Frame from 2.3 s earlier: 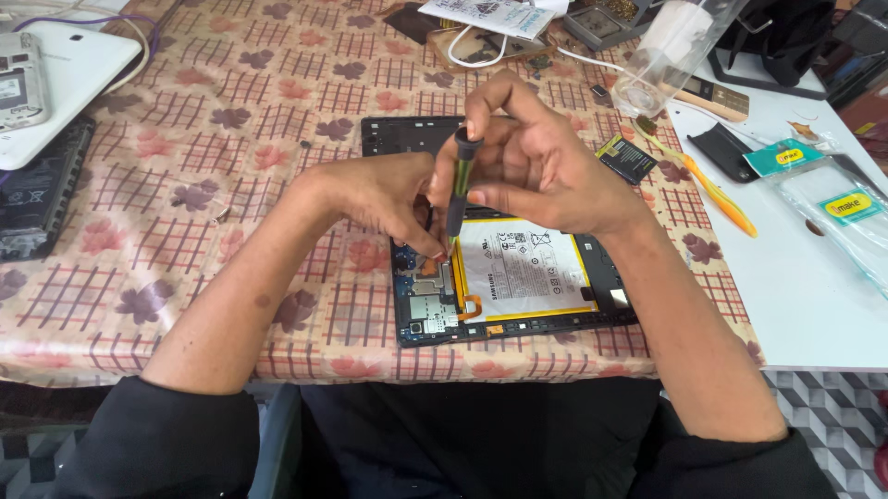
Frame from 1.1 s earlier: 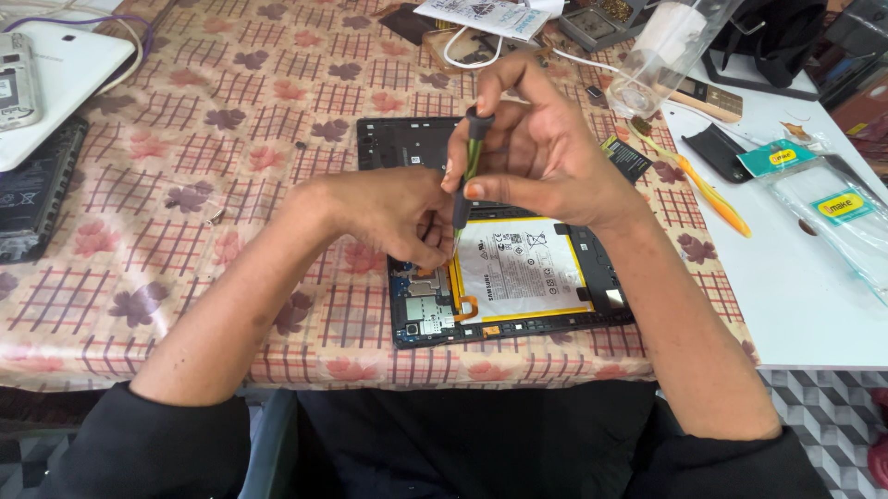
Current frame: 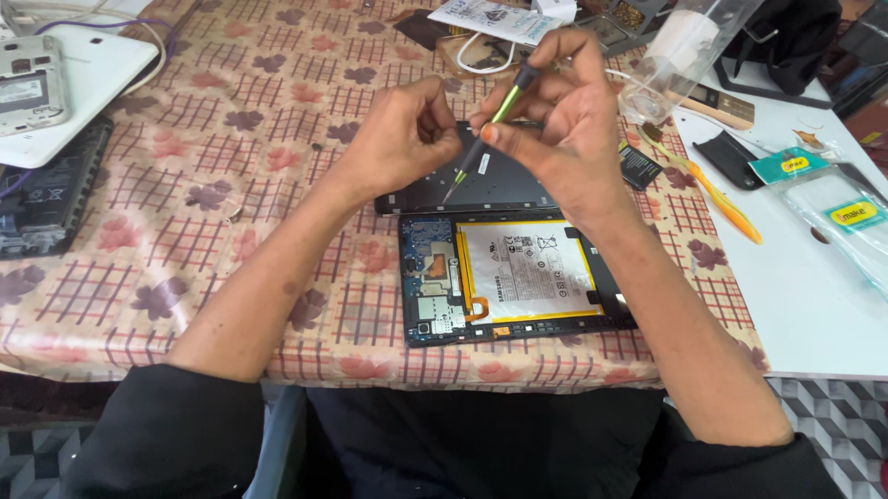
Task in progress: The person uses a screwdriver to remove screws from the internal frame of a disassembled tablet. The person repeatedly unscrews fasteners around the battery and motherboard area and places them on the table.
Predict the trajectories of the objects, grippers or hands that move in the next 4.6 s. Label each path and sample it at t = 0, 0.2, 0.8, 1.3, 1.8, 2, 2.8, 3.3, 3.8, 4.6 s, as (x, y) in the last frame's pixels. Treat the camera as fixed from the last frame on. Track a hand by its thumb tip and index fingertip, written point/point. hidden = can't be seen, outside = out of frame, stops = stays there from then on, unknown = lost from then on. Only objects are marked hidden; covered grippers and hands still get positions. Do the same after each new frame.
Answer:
black and green precision screwdriver: (490, 130) (476, 141) (470, 173) (435, 227) (431, 223) (429, 222) (427, 227) (417, 223) stops
left hand: (454, 140)/(443, 130) (438, 152)/(438, 135) (424, 239)/(435, 214) (426, 258)/(425, 234) (421, 258)/(419, 226) (424, 256)/(437, 219) (424, 258)/(442, 230) (425, 258)/(474, 210) (413, 256)/(465, 211) (434, 224)/(463, 220)
right hand: (481, 131)/(534, 70) (469, 144)/(515, 79) (455, 185)/(499, 109) (423, 246)/(451, 163) (418, 238)/(452, 163) (416, 241)/(448, 159) (411, 249)/(443, 169) (414, 246)/(428, 171) (412, 250)/(417, 164) (430, 260)/(425, 175)

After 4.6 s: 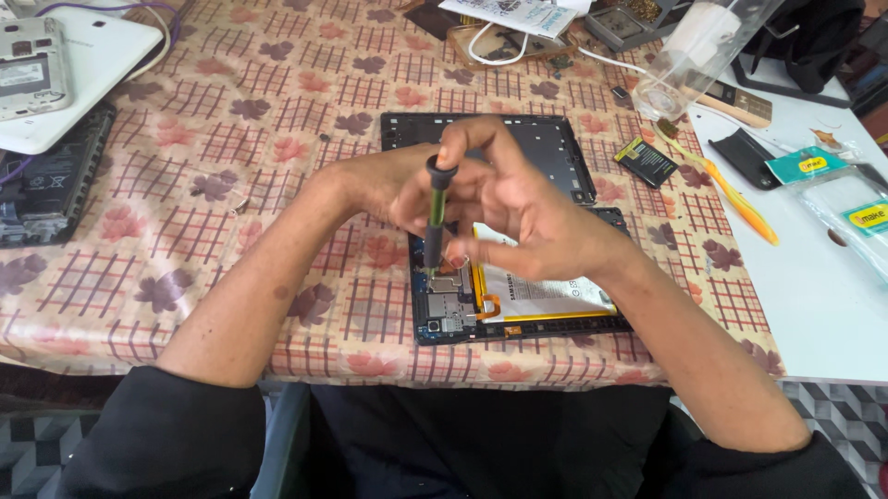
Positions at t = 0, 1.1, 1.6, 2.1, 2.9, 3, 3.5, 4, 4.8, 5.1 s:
black and green precision screwdriver: (436, 220) (437, 225) (445, 220) (461, 201) (468, 233) (463, 235) (458, 245) (457, 246) (465, 253) (468, 259)
left hand: (447, 219)/(476, 216) (414, 254)/(424, 233) (419, 278)/(431, 256) (430, 293)/(435, 276) (451, 148)/(468, 120) (454, 154)/(471, 133) (450, 244)/(459, 217) (448, 249)/(474, 221) (448, 275)/(496, 219) (446, 268)/(468, 238)
right hand: (446, 254)/(445, 168) (448, 265)/(451, 180) (451, 232)/(467, 163) (465, 215)/(491, 140) (475, 251)/(484, 180) (470, 252)/(472, 179) (454, 277)/(459, 190) (448, 275)/(461, 189) (468, 276)/(469, 203) (490, 260)/(475, 208)

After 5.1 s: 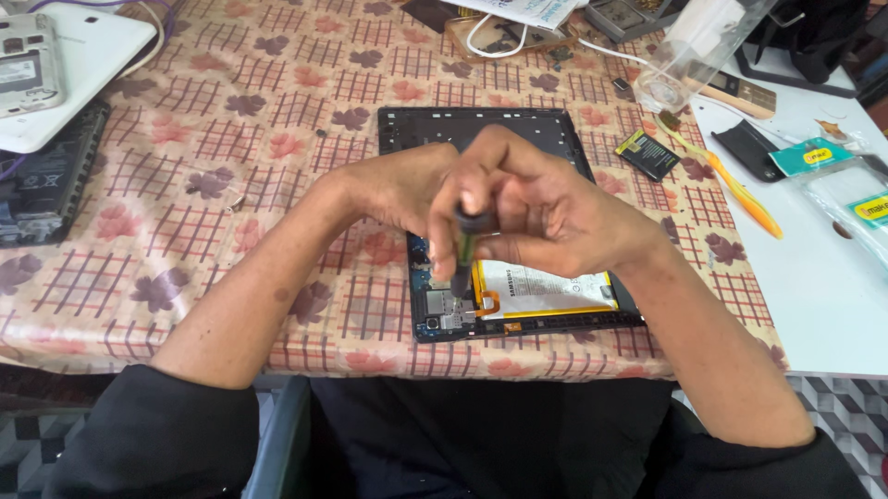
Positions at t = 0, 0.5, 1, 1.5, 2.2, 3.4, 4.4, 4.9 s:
black and green precision screwdriver: (465, 255) (456, 241) (467, 254) (459, 248) (462, 225) (509, 148) (487, 254) (483, 264)
left hand: (445, 264)/(466, 234) (424, 248)/(489, 200) (438, 254)/(457, 237) (438, 250)/(493, 221) (437, 246)/(449, 240) (448, 319)/(452, 311) (467, 165)/(470, 143) (469, 192)/(484, 164)
right hand: (488, 257)/(471, 203) (466, 256)/(462, 182) (480, 266)/(479, 212) (480, 280)/(463, 197) (470, 243)/(479, 169) (516, 168)/(558, 68) (502, 272)/(502, 206) (492, 289)/(498, 225)

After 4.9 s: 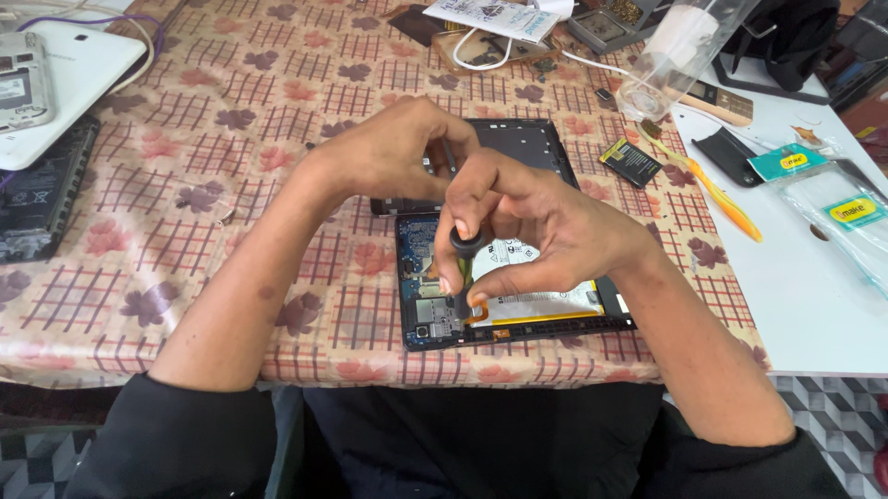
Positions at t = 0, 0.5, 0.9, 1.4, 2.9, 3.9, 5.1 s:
black and green precision screwdriver: (465, 274) (468, 283) (466, 278) (459, 276) (468, 244) (476, 233) (483, 237)
left hand: (453, 201)/(468, 173) (458, 297)/(478, 268) (442, 300)/(472, 283) (449, 300)/(477, 273) (443, 315)/(466, 303) (454, 334)/(455, 313) (458, 334)/(460, 304)
right hand: (475, 299)/(478, 236) (472, 299)/(481, 238) (492, 306)/(481, 237) (477, 289)/(467, 230) (479, 254)/(481, 177) (486, 242)/(493, 158) (491, 250)/(493, 156)

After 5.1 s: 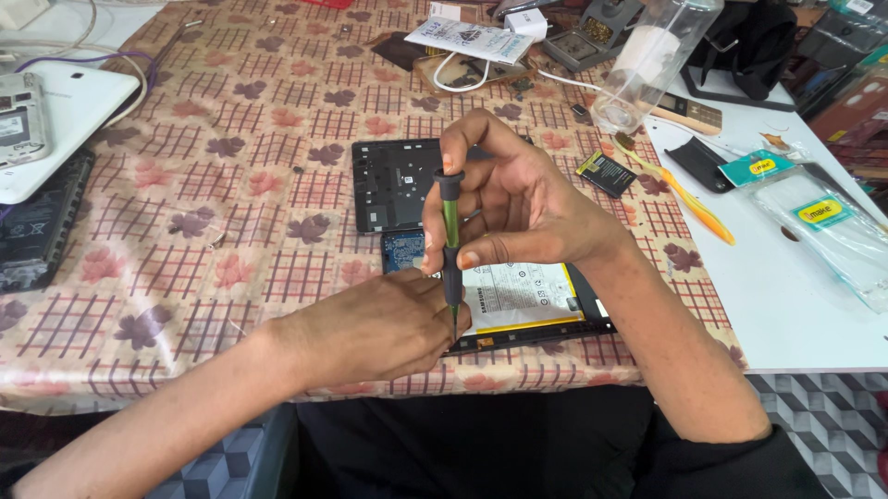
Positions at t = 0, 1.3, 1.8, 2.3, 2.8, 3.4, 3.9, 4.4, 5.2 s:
black and green precision screwdriver: (452, 249) (439, 281) (441, 283) (442, 286) (441, 285) (441, 288) (443, 275) (478, 203) (415, 282)
left hand: (438, 345)/(440, 316) (432, 339)/(424, 313) (429, 332)/(425, 316) (423, 326)/(437, 311) (423, 327)/(429, 316) (424, 340)/(430, 327) (434, 341)/(446, 325) (435, 288)/(446, 278) (423, 171)/(411, 166)
right hand: (461, 262)/(457, 173) (452, 303)/(446, 236) (448, 303)/(450, 238) (451, 306)/(454, 246) (458, 301)/(453, 243) (457, 298)/(451, 242) (458, 283)/(455, 221) (483, 213)/(523, 133) (426, 301)/(423, 234)

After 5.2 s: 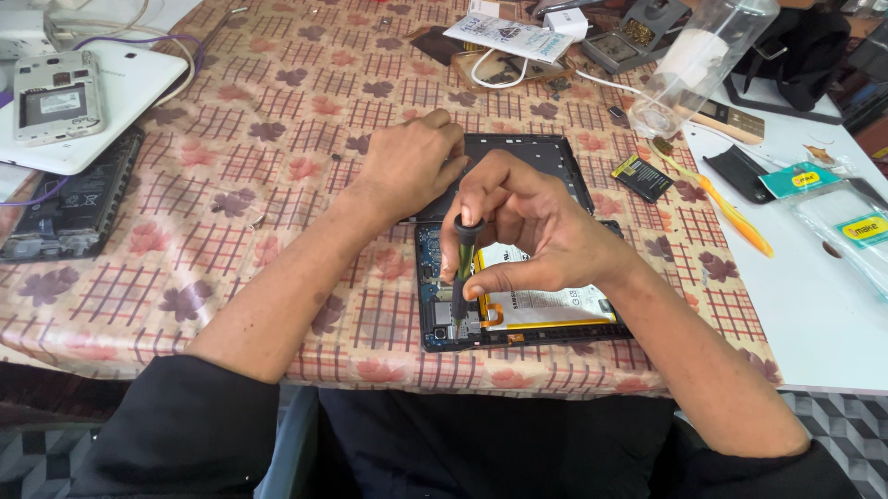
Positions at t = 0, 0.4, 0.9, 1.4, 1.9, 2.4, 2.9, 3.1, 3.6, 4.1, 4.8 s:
left hand: (462, 162)/(451, 156) (479, 211)/(483, 190) (477, 219)/(482, 200) (475, 213)/(478, 199) (451, 290)/(483, 255) (441, 289)/(474, 258) (445, 295)/(476, 267) (438, 295)/(477, 253) (435, 287)/(479, 243) (441, 294)/(485, 250) (435, 294)/(466, 256)
right hand: (471, 289)/(474, 221) (467, 304)/(471, 239) (467, 298)/(475, 231) (462, 297)/(470, 228) (467, 286)/(467, 230) (476, 289)/(466, 224) (471, 280)/(465, 213) (474, 286)/(461, 215) (470, 281)/(458, 212) stops

